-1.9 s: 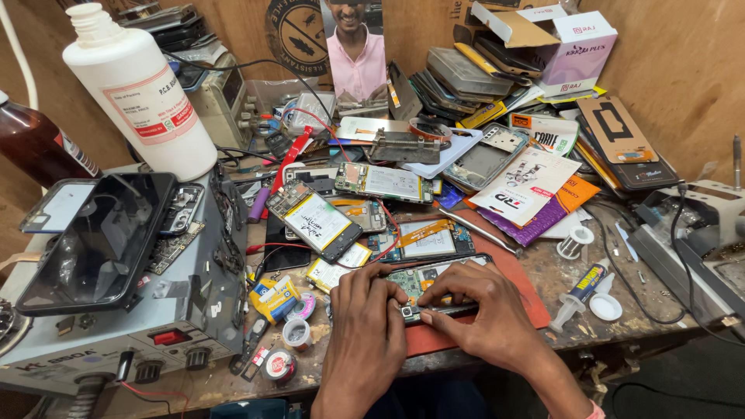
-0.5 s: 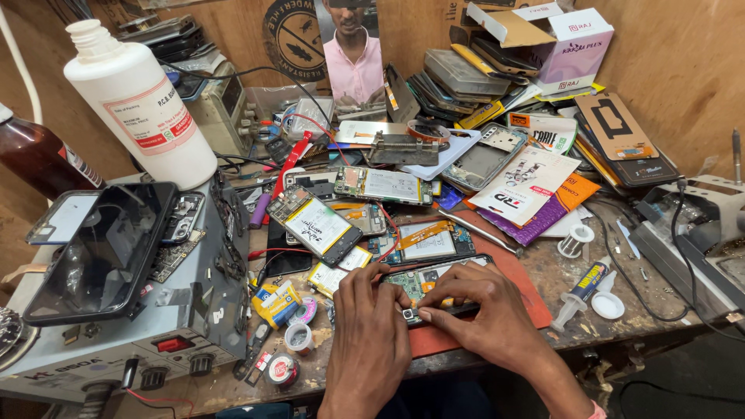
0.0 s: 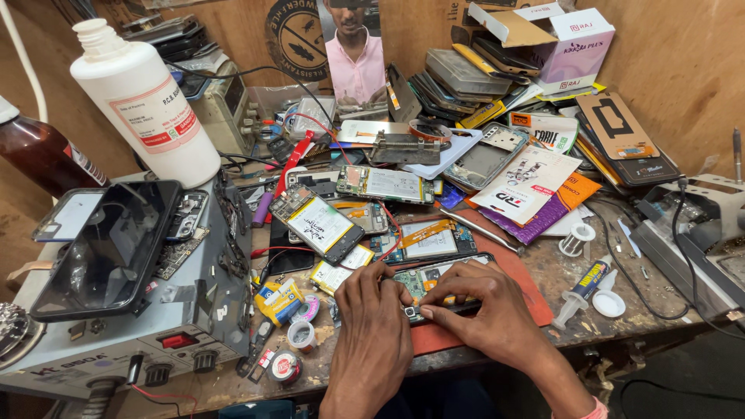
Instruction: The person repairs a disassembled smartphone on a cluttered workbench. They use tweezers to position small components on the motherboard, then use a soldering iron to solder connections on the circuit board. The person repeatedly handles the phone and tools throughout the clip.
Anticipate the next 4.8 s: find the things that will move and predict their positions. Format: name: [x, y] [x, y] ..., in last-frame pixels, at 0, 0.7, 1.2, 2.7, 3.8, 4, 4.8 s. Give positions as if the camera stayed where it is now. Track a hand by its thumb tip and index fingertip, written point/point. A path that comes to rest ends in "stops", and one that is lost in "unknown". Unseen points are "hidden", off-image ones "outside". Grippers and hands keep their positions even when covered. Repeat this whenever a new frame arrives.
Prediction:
left hand: [402, 309]/[402, 296] [401, 307]/[400, 293] [384, 313]/[390, 305] [387, 311]/[389, 304] [382, 307]/[388, 300] [385, 314]/[391, 307] [399, 302]/[391, 296]

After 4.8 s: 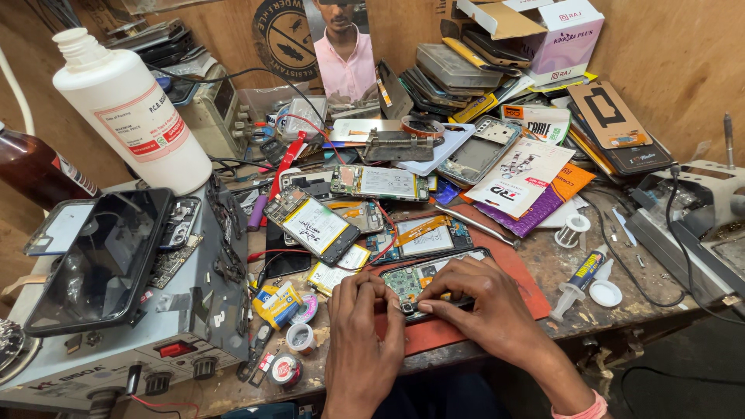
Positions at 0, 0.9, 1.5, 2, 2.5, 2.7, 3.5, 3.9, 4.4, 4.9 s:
small phone camera module: [407, 308] [430, 288] [424, 294] [419, 295] [418, 297] [419, 299] [424, 281] [424, 276] [428, 275] [424, 280]
left hand: [394, 302]/[385, 297] [381, 300]/[383, 283] [413, 307]/[406, 295] [413, 309]/[404, 286] [412, 311]/[406, 286] [410, 311]/[407, 285] [422, 299]/[416, 273] [424, 296]/[411, 272] stops
right hand: [424, 309]/[431, 299] [438, 281]/[442, 275] [434, 294]/[433, 285] [438, 298]/[434, 288] [433, 299]/[431, 285] [434, 300]/[431, 285] [440, 286]/[434, 270] [438, 285]/[434, 269] [440, 283]/[438, 262] [436, 287]/[432, 270]

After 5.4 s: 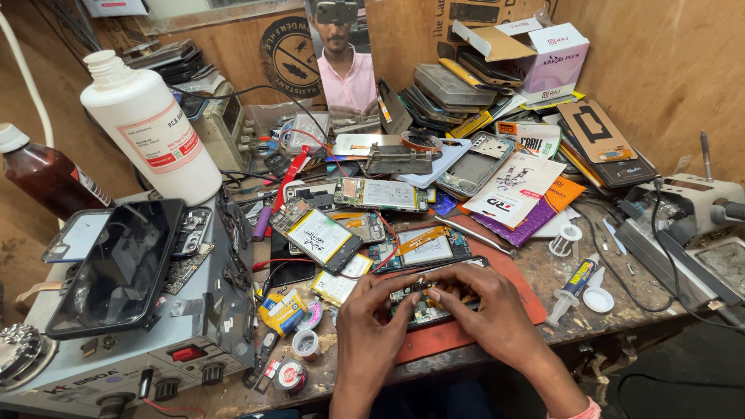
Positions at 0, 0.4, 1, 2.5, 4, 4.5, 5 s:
small phone camera module: [420, 287] [422, 286] [365, 292] [405, 263] [434, 284] [434, 284] [416, 272]
metal tweezers: [475, 235] [475, 235] [471, 233] [476, 257] [486, 261] [476, 259] [481, 264]
left hand: [416, 301]/[411, 274] [417, 298]/[411, 281] [375, 294]/[366, 285] [410, 280]/[400, 260] [435, 302]/[413, 280] [431, 300]/[420, 289] [437, 302]/[427, 291]
right hand: [434, 296]/[432, 278] [434, 298]/[436, 286] [488, 252]/[497, 234] [484, 249]/[484, 251] [461, 260]/[466, 253] [457, 254]/[444, 239] [458, 256]/[444, 236]

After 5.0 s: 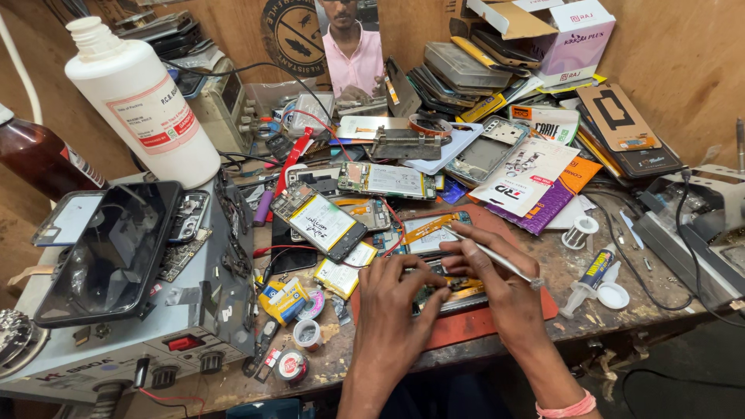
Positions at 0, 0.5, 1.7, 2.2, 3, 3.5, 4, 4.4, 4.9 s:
small phone camera module: [429, 265] [411, 253] [420, 255] [424, 258] [425, 259] stops
left hand: [447, 294]/[436, 283] [405, 266]/[397, 243] [415, 270]/[411, 251] [417, 272]/[415, 251] stops
right hand: [470, 247]/[455, 225] [453, 261]/[439, 251] [449, 263]/[437, 255] [451, 259]/[438, 256] [447, 262]/[437, 257] [453, 259]/[441, 253] [452, 261]/[442, 251] [452, 262]/[442, 254] [449, 266]/[439, 256]

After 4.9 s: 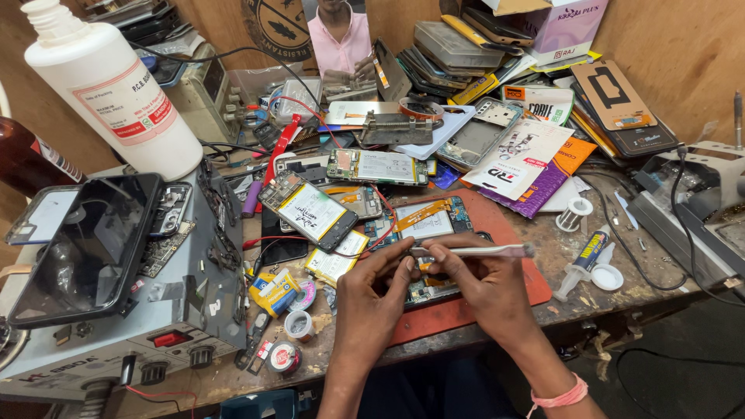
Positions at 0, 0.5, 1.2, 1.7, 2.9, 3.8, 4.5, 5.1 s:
metal tweezers: [475, 251] [472, 251] [470, 254] [480, 250] [479, 249] [477, 255] [471, 255] [499, 242]
right hand: [440, 254]/[430, 244] [435, 253]/[428, 245] [434, 257]/[429, 249] [445, 248]/[437, 238] [447, 247]/[439, 234] [441, 255]/[432, 244] [436, 258]/[428, 246] [464, 238]/[456, 227]

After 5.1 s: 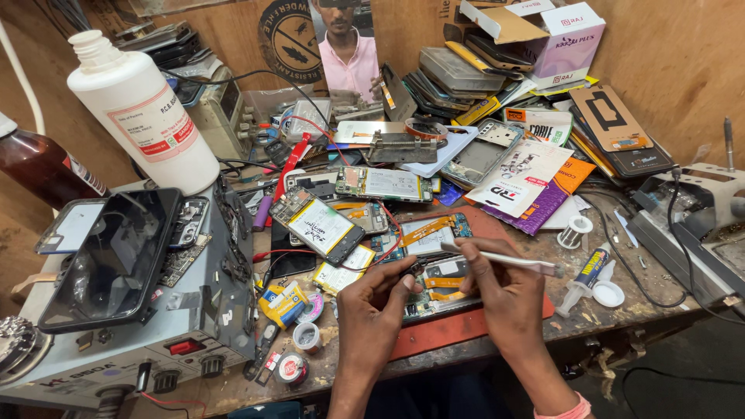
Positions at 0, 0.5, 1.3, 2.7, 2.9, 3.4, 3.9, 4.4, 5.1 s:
small phone camera module: [414, 267] [412, 266] [402, 262] [410, 267] [414, 272] [417, 270] [422, 273] [417, 285] [407, 307]
metal tweezers: [501, 257] [499, 230] [483, 232] stops
left hand: [410, 279]/[411, 257] [407, 278]/[408, 257] [399, 272]/[399, 248] [396, 271]/[402, 253] [402, 276]/[411, 259] [406, 273]/[406, 261] [421, 287]/[406, 259] [410, 299]/[402, 269] [403, 321]/[399, 293]
right hand: [466, 253]/[459, 243] [489, 240]/[505, 248] [528, 228]/[503, 197] [423, 284]/[417, 260] [422, 282]/[418, 262] [432, 280]/[434, 272] [437, 276]/[432, 256] [430, 283]/[426, 271] [419, 309]/[424, 301]

